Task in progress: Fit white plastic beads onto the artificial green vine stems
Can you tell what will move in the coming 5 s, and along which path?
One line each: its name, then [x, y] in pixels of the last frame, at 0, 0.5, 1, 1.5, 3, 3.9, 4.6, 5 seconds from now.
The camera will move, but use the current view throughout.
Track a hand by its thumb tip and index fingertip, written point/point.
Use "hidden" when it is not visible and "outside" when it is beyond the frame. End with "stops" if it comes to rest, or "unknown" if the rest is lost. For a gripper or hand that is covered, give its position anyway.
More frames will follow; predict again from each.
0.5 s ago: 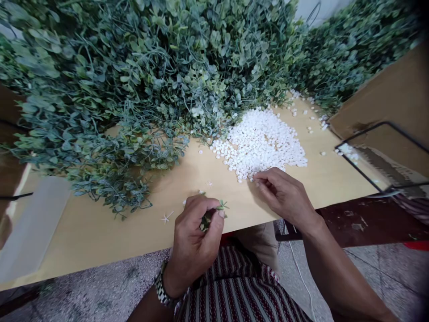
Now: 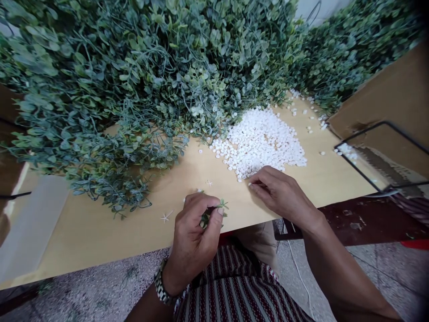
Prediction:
green vine sprig: [210, 216] [216, 215] [220, 216] [220, 216] [219, 213] stops
white plastic bead: hidden [243, 204] [237, 209] [236, 208] [234, 206] [233, 203] stops
left hand: [218, 211]/[224, 208] [222, 211]/[228, 213] [226, 212]/[235, 219] [226, 211]/[234, 219] [223, 207]/[230, 217] [224, 206]/[231, 213] stops
right hand: [254, 185]/[250, 186] [243, 203]/[243, 204] [237, 208]/[236, 208] [236, 207]/[236, 207] [232, 204]/[232, 207] [232, 201]/[233, 207] [230, 202]/[231, 206] [233, 202]/[230, 204]

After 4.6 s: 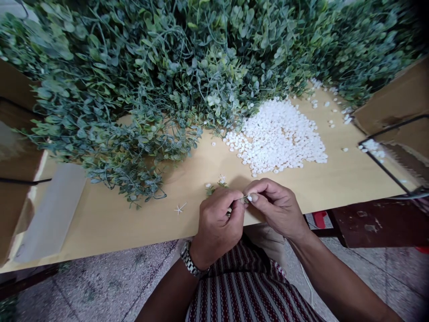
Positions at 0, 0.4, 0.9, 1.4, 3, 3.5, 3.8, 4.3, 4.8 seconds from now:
green vine sprig: [235, 206] [234, 204] [243, 226] outside [198, 267] hidden hidden hidden hidden
small green sprig with white buds: [215, 185] [215, 185] [215, 185] hidden [218, 246] hidden hidden hidden hidden
green vine sprig: hidden hidden hidden hidden hidden [136, 184] [121, 192] [171, 203] [185, 231]
white plastic bead: [249, 198] [248, 196] [257, 219] hidden hidden hidden hidden hidden hidden
left hand: [241, 199]/[247, 206] [241, 198]/[248, 205] [243, 223]/[255, 227] outside [175, 273]/[177, 266] [161, 203]/[169, 194] [112, 204]/[112, 197] [169, 228]/[181, 221] [167, 270]/[177, 264]
right hand: [248, 196]/[248, 200] [250, 197]/[247, 198] [268, 205]/[260, 199] [219, 193]/[206, 186] [212, 258]/[216, 255] unknown

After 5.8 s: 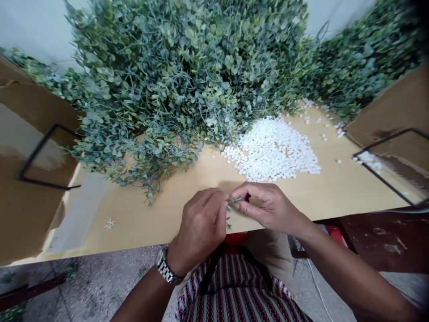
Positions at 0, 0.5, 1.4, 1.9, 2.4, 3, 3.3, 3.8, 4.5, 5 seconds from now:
green vine sprig: [230, 207] [239, 209] [229, 213] [227, 214] [226, 214] [228, 213] [228, 213] [229, 213] [228, 212] [230, 209]
left hand: [226, 205]/[235, 199] [233, 208]/[237, 214] [231, 201]/[231, 205] [233, 199]/[233, 204] [231, 199]/[232, 205] [230, 201]/[232, 208] [231, 201]/[234, 206] [231, 201]/[235, 207] [231, 200]/[234, 206] [234, 199]/[238, 203]
right hand: [238, 204]/[233, 204] [247, 205]/[243, 207] [245, 191]/[247, 192] [240, 193]/[240, 194] [239, 193]/[239, 195] [241, 196]/[238, 198] [241, 196]/[239, 198] [242, 198]/[240, 199] [241, 199]/[239, 200] [245, 197]/[242, 197]

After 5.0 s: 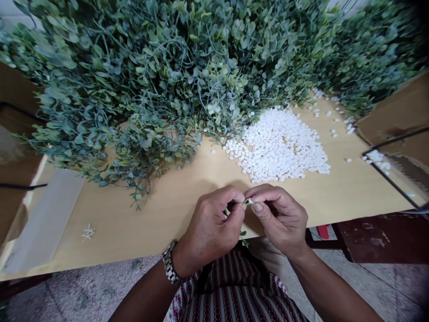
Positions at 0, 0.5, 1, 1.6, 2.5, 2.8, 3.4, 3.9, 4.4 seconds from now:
green vine sprig: [236, 219] [237, 220] [238, 218] [232, 222] [253, 223] [238, 222] [231, 228] [243, 240] [243, 241]
white plastic bead: [250, 201] [250, 202] [250, 202] [218, 199] hidden hidden hidden hidden hidden
white plastic bead: hidden hidden hidden hidden hidden hidden [258, 183] [254, 201] [252, 201]
left hand: [241, 206]/[246, 212] [243, 206]/[251, 213] [245, 206]/[251, 213] [228, 197]/[224, 204] [259, 201]/[265, 198] [236, 196]/[241, 197] [237, 198]/[239, 202] [240, 206]/[252, 210] [241, 205]/[244, 220]
right hand: [253, 204]/[252, 206] [253, 207]/[253, 208] [251, 207]/[251, 208] [246, 210]/[240, 183] [249, 203]/[246, 207] [274, 190]/[265, 184] [259, 184]/[253, 185] [254, 197]/[252, 199] [253, 198]/[253, 200]

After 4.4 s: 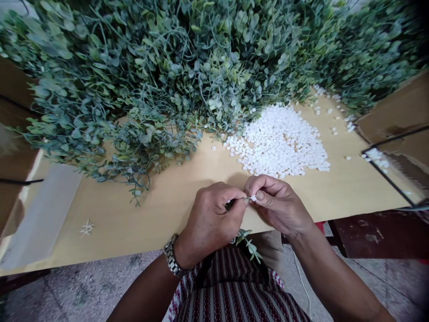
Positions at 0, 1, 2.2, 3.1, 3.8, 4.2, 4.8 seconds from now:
green vine sprig: [244, 237] [243, 236] [244, 235] [237, 211] [235, 211] [232, 212] [238, 219]
white plastic bead: [253, 198] [250, 199] [249, 199] [232, 178] hidden hidden hidden
left hand: [241, 201]/[244, 216] [241, 200]/[245, 214] [243, 199]/[248, 214] [231, 183]/[231, 177] [240, 201]/[247, 203] [241, 202]/[245, 204] [249, 208]/[259, 217]
right hand: [254, 194]/[254, 196] [250, 196]/[249, 198] [250, 197]/[250, 196] [256, 223]/[253, 217] [271, 179]/[265, 181] [264, 180]/[262, 183] [263, 202]/[265, 205]

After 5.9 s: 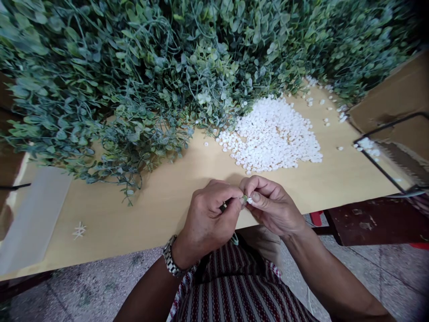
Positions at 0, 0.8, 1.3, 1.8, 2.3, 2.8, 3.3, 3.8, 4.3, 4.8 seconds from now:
green vine sprig: [231, 213] [203, 228] hidden hidden hidden hidden hidden hidden hidden hidden
green vine sprig: hidden hidden hidden [151, 134] [205, 140] [219, 182] [215, 191] [215, 191] [222, 197] [233, 204]
white plastic bead: [250, 200] [223, 210] hidden hidden hidden hidden hidden hidden hidden hidden
white plastic bead: hidden hidden hidden hidden hidden hidden hidden hidden [255, 190] [258, 200]
left hand: [240, 198]/[249, 210] [216, 222]/[225, 224] unknown
right hand: [249, 194]/[250, 198] [263, 188]/[256, 183] [243, 199]/[237, 199] [160, 126]/[155, 124] [232, 131]/[237, 130] [240, 197]/[243, 196] [241, 218]/[239, 224] [254, 172]/[248, 177] [256, 186]/[252, 188] [260, 195]/[257, 197]

